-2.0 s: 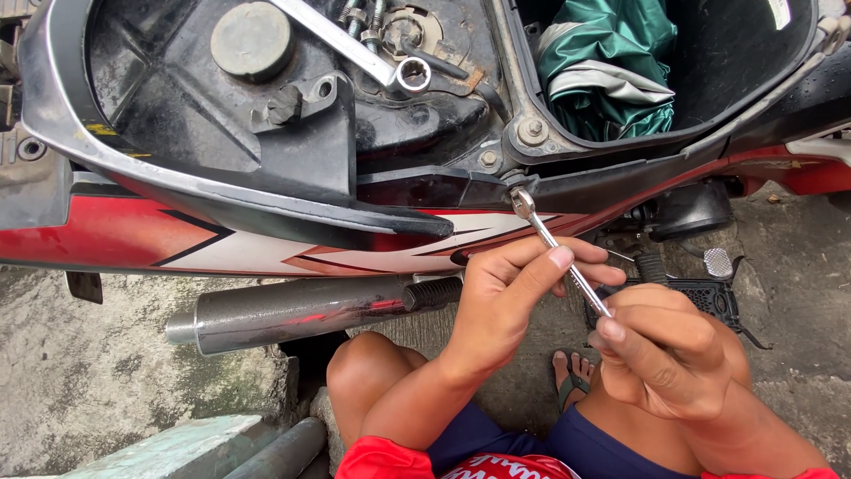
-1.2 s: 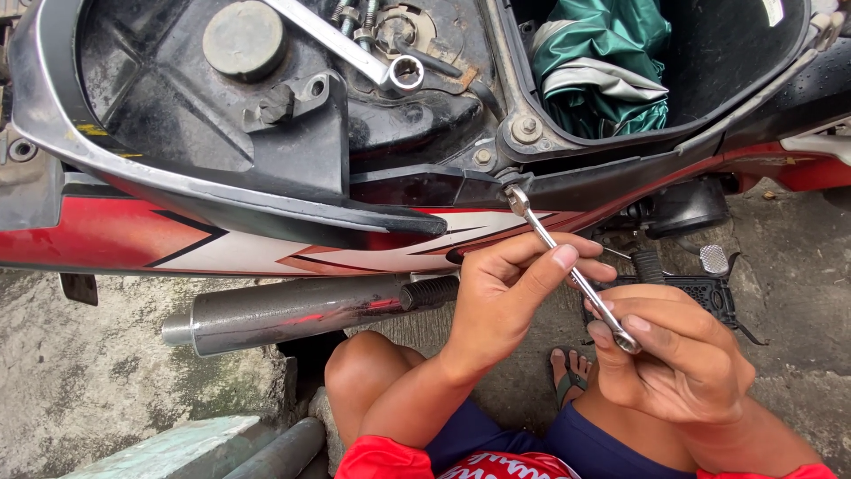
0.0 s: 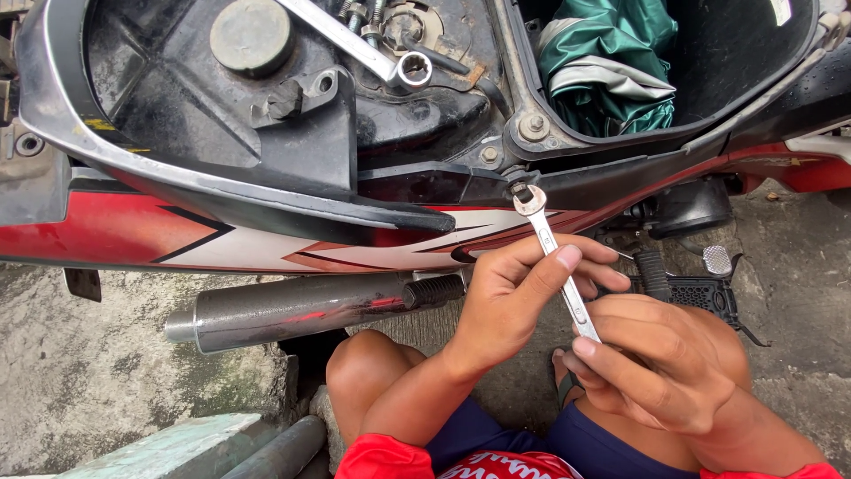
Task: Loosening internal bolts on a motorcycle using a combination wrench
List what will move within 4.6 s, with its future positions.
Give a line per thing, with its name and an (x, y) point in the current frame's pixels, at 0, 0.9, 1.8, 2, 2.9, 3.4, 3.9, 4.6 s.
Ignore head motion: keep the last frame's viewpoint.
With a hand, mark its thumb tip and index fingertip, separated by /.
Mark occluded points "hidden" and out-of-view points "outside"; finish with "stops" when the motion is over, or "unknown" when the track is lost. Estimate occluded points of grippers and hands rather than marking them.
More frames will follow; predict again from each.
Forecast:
small silver combination wrench: (560, 270) (540, 273) (561, 265) (568, 261) (581, 264) (563, 276) (564, 277) (553, 270)
left hand: (576, 251)/(610, 258) (568, 250)/(598, 258) (551, 237)/(584, 248) (551, 235)/(590, 247) (549, 234)/(589, 252) (548, 239)/(585, 252) (552, 246)/(597, 253) (541, 241)/(587, 262)
right hand: (580, 360)/(588, 344) (547, 353)/(536, 333) (579, 356)/(564, 315) (605, 336)/(605, 312) (638, 362)/(647, 329) (606, 355)/(597, 349) (590, 367)/(589, 344) (567, 359)/(564, 336)

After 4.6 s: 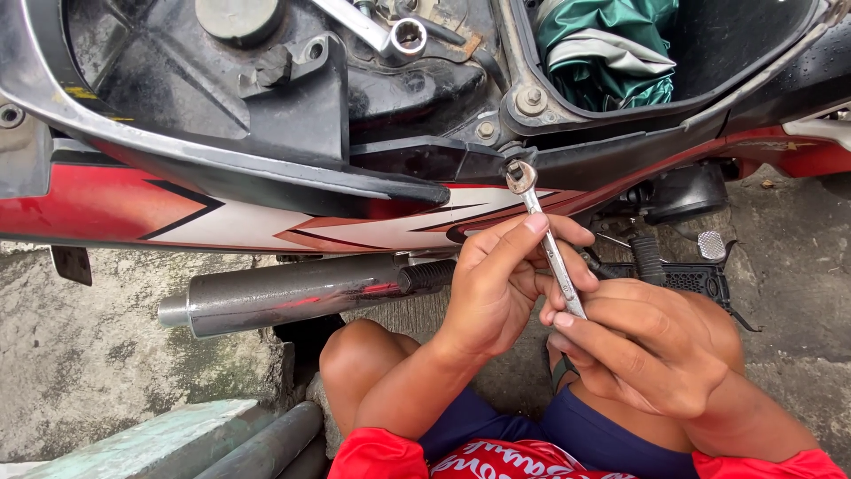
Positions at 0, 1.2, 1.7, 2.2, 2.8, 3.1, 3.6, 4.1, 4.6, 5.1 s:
small silver combination wrench: (552, 249) (555, 251) (580, 240) (581, 240) (582, 242) (567, 247) (565, 264) (577, 263) (566, 252) (574, 241)
left hand: (540, 220)/(587, 241) (553, 233)/(578, 247) (566, 229)/(580, 236) (571, 228)/(582, 231) (570, 227)/(585, 233) (567, 227)/(587, 234) (561, 233)/(588, 248) (579, 238)/(564, 268) (573, 229)/(555, 260) (578, 224)/(563, 256)
right hand: (564, 338)/(562, 315) (607, 343)/(574, 323) (619, 299)/(620, 289) (621, 305)/(642, 288) (633, 312)/(648, 294) (614, 326)/(624, 310) (597, 347)/(596, 325) (601, 328)/(604, 300) (579, 328)/(596, 290) (603, 299)/(599, 279)

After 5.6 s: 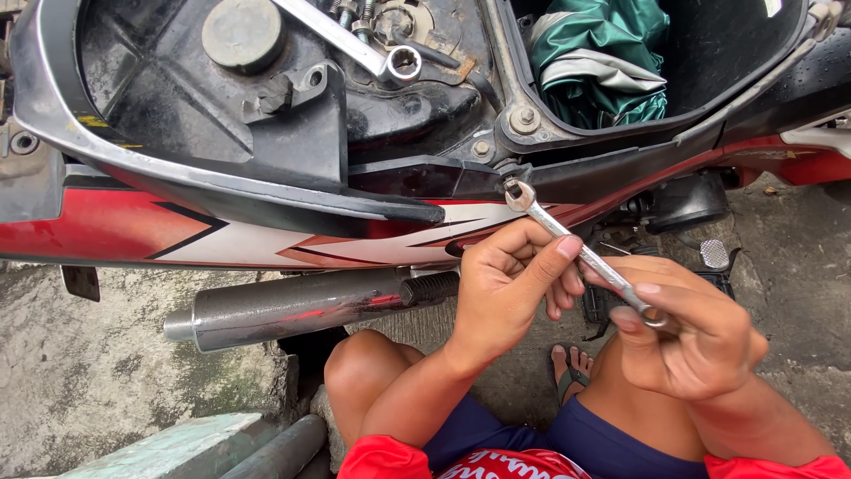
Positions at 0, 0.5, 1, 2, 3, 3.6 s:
small silver combination wrench: (582, 253) (687, 248) (705, 239) (703, 232) (719, 231) (705, 226)
left hand: (571, 243)/(574, 264) (483, 213)/(519, 175) (524, 183)/(516, 189) (526, 179)/(519, 184) (537, 176)/(520, 182) (534, 179)/(516, 182)
right hand: (630, 315)/(649, 287) (784, 274)/(791, 250) (808, 245)/(806, 228) (802, 236)/(801, 219) (826, 236)/(819, 220) (806, 226)/(803, 213)

